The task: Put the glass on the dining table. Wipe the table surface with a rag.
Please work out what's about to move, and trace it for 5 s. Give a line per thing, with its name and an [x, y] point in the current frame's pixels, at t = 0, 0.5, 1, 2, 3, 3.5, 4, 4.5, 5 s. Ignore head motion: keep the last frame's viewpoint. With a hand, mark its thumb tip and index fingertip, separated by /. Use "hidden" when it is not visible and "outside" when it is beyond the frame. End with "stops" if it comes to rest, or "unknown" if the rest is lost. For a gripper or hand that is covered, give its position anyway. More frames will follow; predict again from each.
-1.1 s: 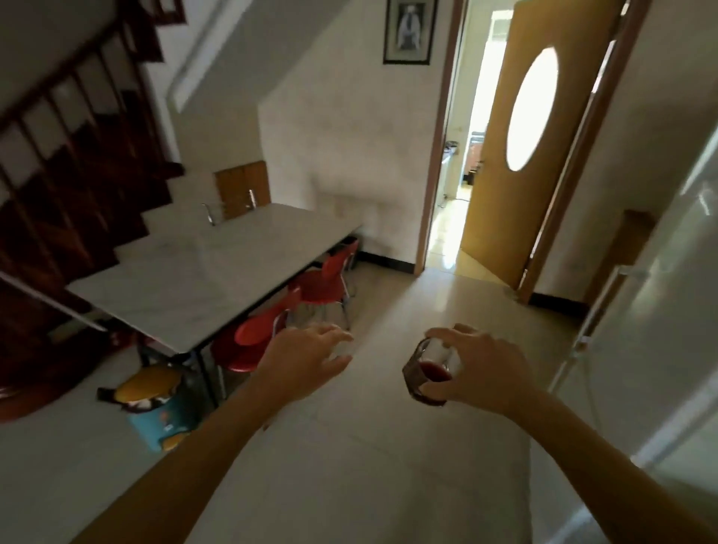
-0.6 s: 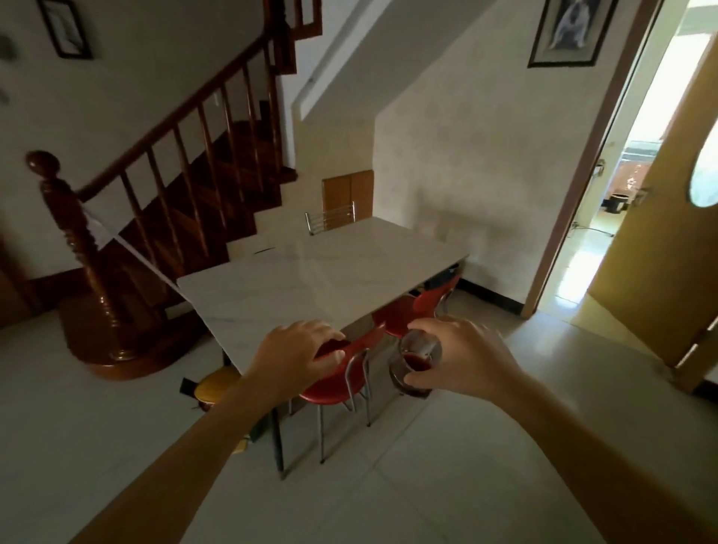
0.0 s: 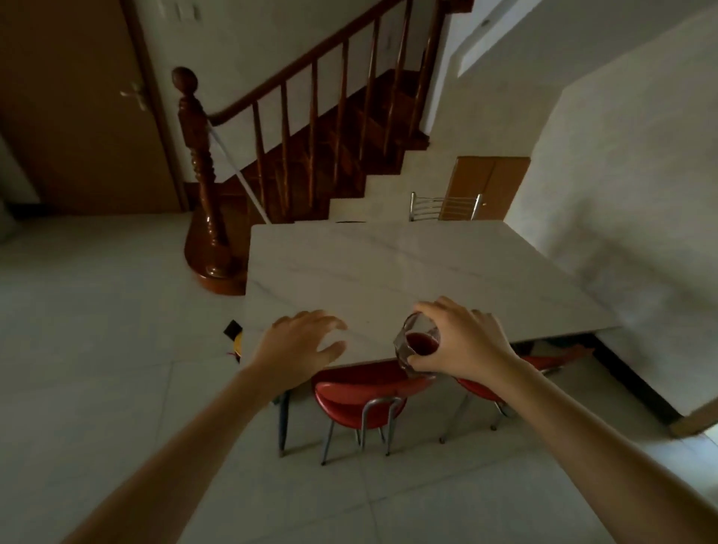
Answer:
small glass with dark red drink: [417, 345] [395, 281] [381, 290] [388, 284] hidden hidden hidden hidden hidden
left hand: [347, 342]/[345, 325] [359, 281]/[356, 275] [346, 295]/[343, 290] [347, 276]/[340, 271] outside unknown
right hand: [402, 359]/[409, 304] [391, 292]/[389, 269] [381, 300]/[379, 283] [378, 273]/[375, 258] [34, 345]/outside unknown

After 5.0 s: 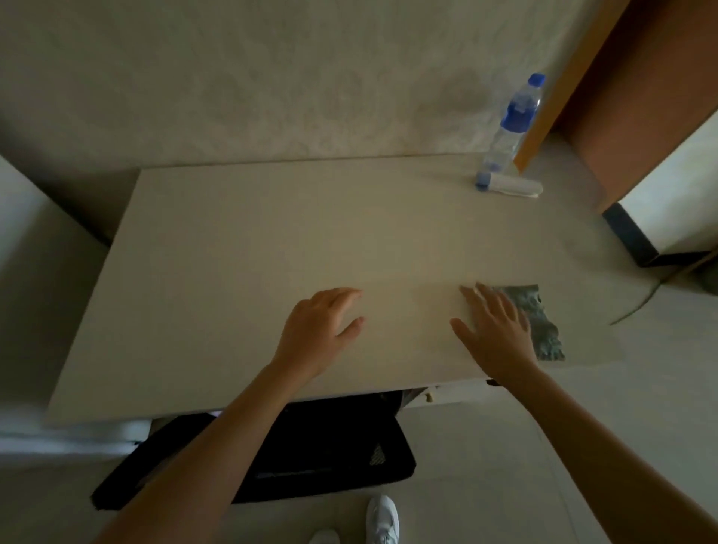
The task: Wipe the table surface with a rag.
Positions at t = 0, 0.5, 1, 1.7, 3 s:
gray-green folded rag: [525, 322] [452, 300] [331, 324] [386, 294] [538, 307]
left hand: [364, 317]/[360, 291] [311, 314]/[305, 286] [274, 321]/[275, 298] [270, 315]/[272, 298] [439, 294]/[427, 280]
right hand: [454, 319]/[466, 285] [415, 318]/[414, 293] [313, 354]/[301, 335] [350, 304]/[350, 283] [505, 302]/[508, 281]

